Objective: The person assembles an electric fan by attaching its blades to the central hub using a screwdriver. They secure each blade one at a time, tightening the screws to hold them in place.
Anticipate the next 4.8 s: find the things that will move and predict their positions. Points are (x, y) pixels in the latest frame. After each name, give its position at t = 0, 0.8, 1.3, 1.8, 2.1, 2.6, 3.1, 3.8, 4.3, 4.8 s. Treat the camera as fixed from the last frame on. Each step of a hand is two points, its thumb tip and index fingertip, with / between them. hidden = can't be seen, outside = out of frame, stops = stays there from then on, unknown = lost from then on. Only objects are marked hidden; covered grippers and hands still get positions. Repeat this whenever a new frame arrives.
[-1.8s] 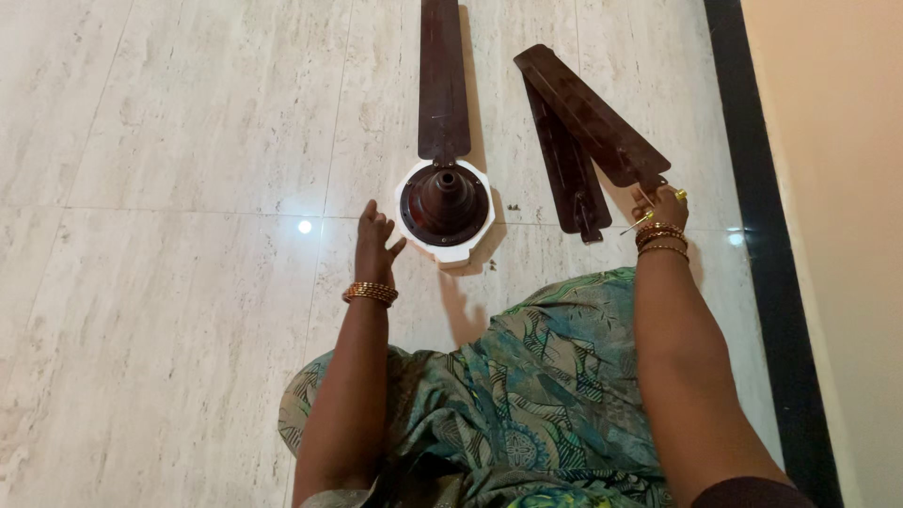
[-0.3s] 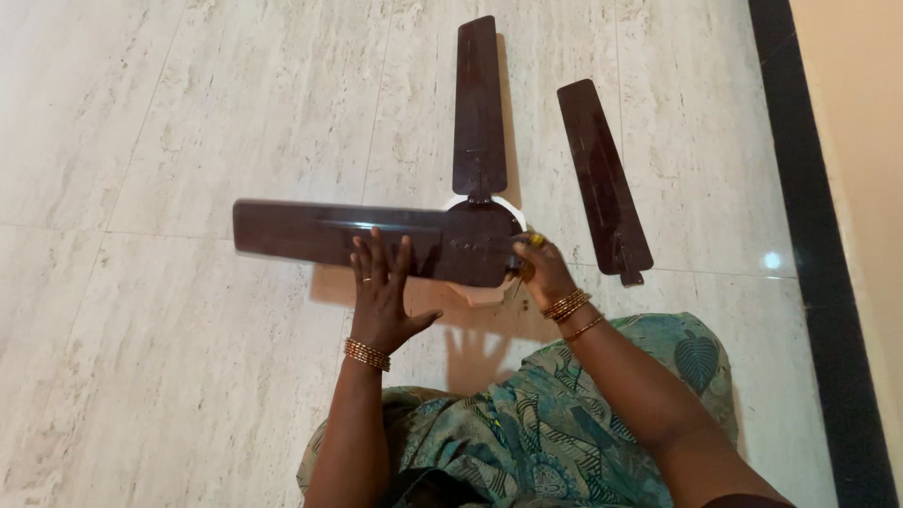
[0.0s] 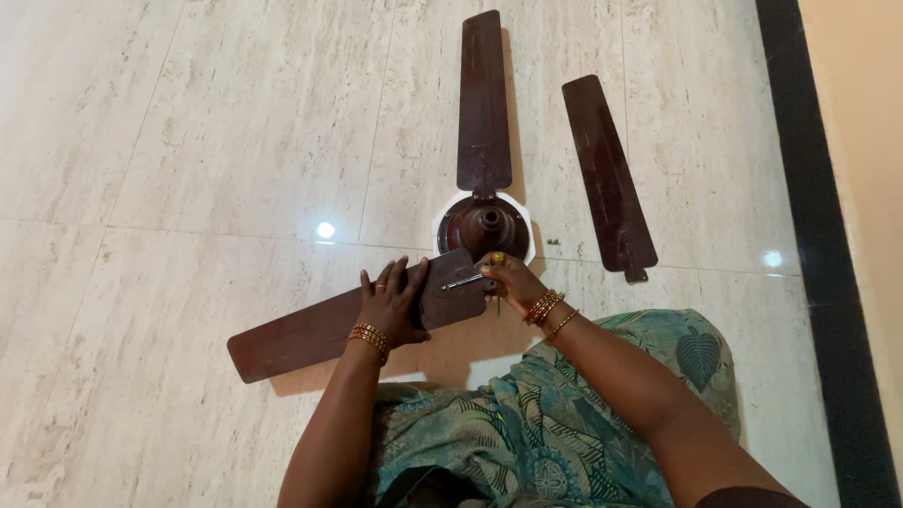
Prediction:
dark brown fan blade: (360, 319) (316, 326) (317, 321) stops
yellow-handled screwdriver: (498, 275) (461, 344) (460, 343) (473, 336) stops
small metal screw: (531, 288) (531, 288) (531, 288) (531, 288) (531, 288) (527, 286) (505, 261) (440, 234) hidden hidden
left hand: (428, 345)/(425, 261) (403, 322)/(394, 248) (401, 318)/(392, 244) (403, 317)/(394, 243) stops
right hand: (483, 267)/(478, 266) (463, 349)/(456, 342) (464, 345)/(452, 337) (525, 285)/(527, 285) (552, 275)/(550, 278) (528, 283)/(532, 283) (518, 269)/(510, 263) (450, 232)/(449, 229) (449, 235)/(449, 238) (451, 239)/(451, 239)

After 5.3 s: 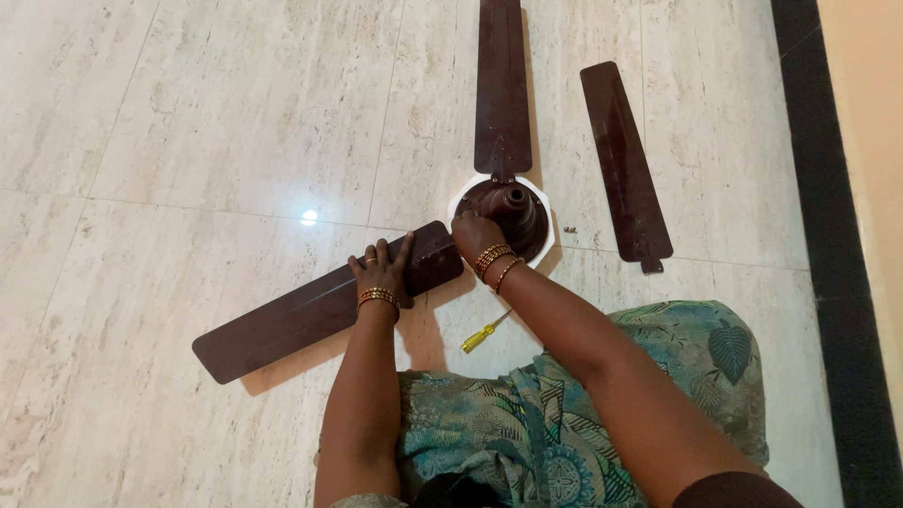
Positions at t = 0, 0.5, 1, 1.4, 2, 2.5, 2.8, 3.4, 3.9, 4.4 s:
right hand: (460, 230)/(462, 229) (462, 230)/(460, 230) (462, 231)/(462, 231) (464, 231)/(464, 228) (462, 232)/(463, 228) (462, 228)/(463, 225) (463, 232)/(464, 229) (464, 234)/(474, 232) (553, 296)/(557, 283) (543, 301)/(539, 291)

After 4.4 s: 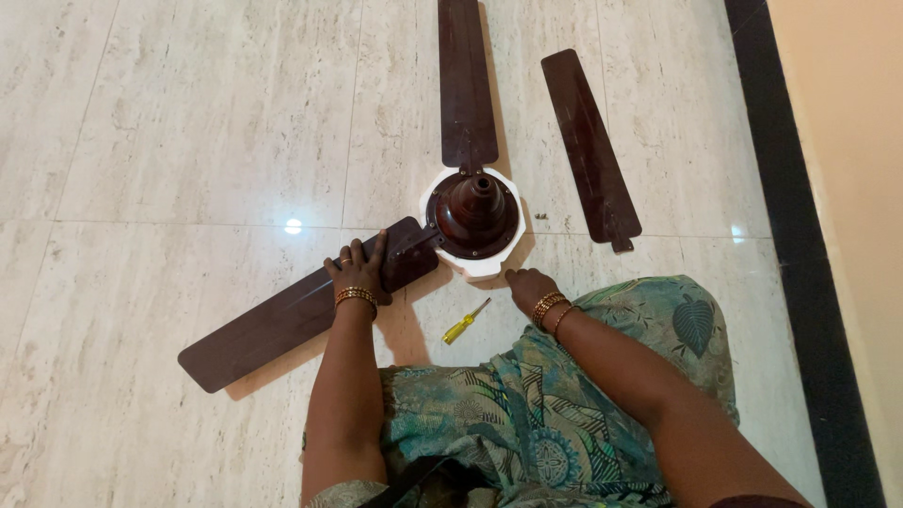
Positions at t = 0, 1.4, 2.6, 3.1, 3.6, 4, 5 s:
small metal screw: (511, 277) (387, 253) (441, 238) hidden hidden hidden hidden
right hand: (519, 290)/(515, 280) (388, 261)/(392, 251) (444, 243)/(446, 240) stops

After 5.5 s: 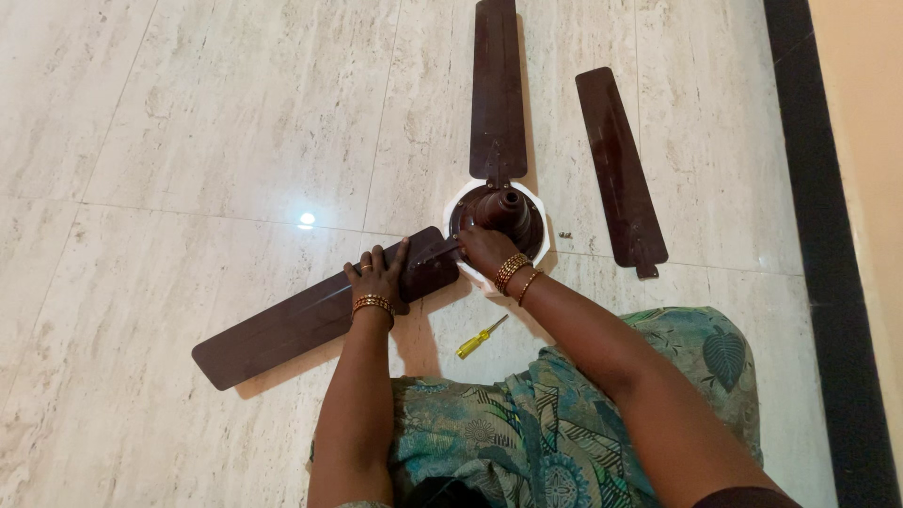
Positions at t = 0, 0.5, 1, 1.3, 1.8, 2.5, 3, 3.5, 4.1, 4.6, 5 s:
yellow-handled screwdriver: (481, 337) (481, 337) (481, 337) (481, 337) (481, 337) (481, 337) (481, 337) (481, 337) (479, 286) (478, 233) (469, 239)
right hand: (463, 247)/(466, 247) (460, 252)/(461, 247) (462, 250)/(465, 245) (464, 250)/(465, 243) (459, 254)/(465, 246) (457, 254)/(467, 248) (463, 255)/(462, 247) (454, 253)/(464, 247) (462, 344)/(451, 331) (478, 235)/(478, 219) (474, 243)/(469, 226)

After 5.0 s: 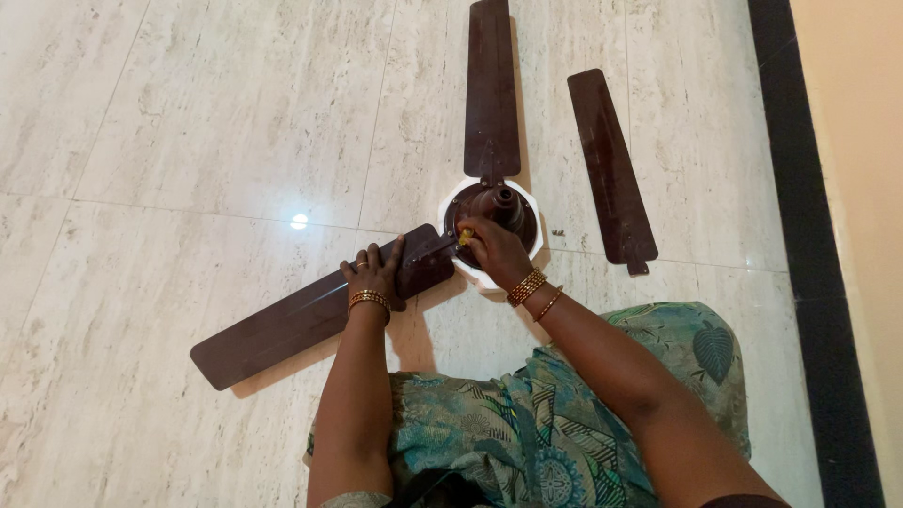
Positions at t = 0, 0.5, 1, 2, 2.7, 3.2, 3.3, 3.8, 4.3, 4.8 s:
right hand: (469, 241)/(464, 224) (460, 240)/(452, 225) (461, 237)/(460, 225) (455, 229)/(459, 221) (457, 225)/(462, 216) (451, 231)/(447, 221) (458, 235)/(472, 227) (463, 223)/(464, 207) stops

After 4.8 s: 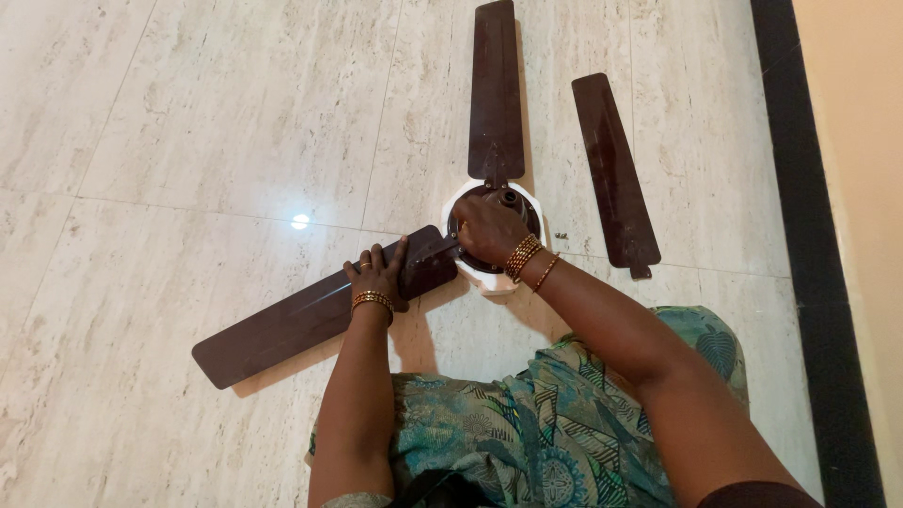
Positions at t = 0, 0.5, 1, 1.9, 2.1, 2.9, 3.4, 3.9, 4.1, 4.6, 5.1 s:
right hand: (461, 227)/(460, 215) (463, 234)/(476, 226) (456, 225)/(463, 222) (467, 220)/(463, 210) (463, 230)/(462, 217) (466, 232)/(461, 223) (465, 233)/(462, 224) (463, 229)/(466, 219) (456, 223)/(454, 218) (448, 210)/(450, 201) (469, 213)/(465, 207)

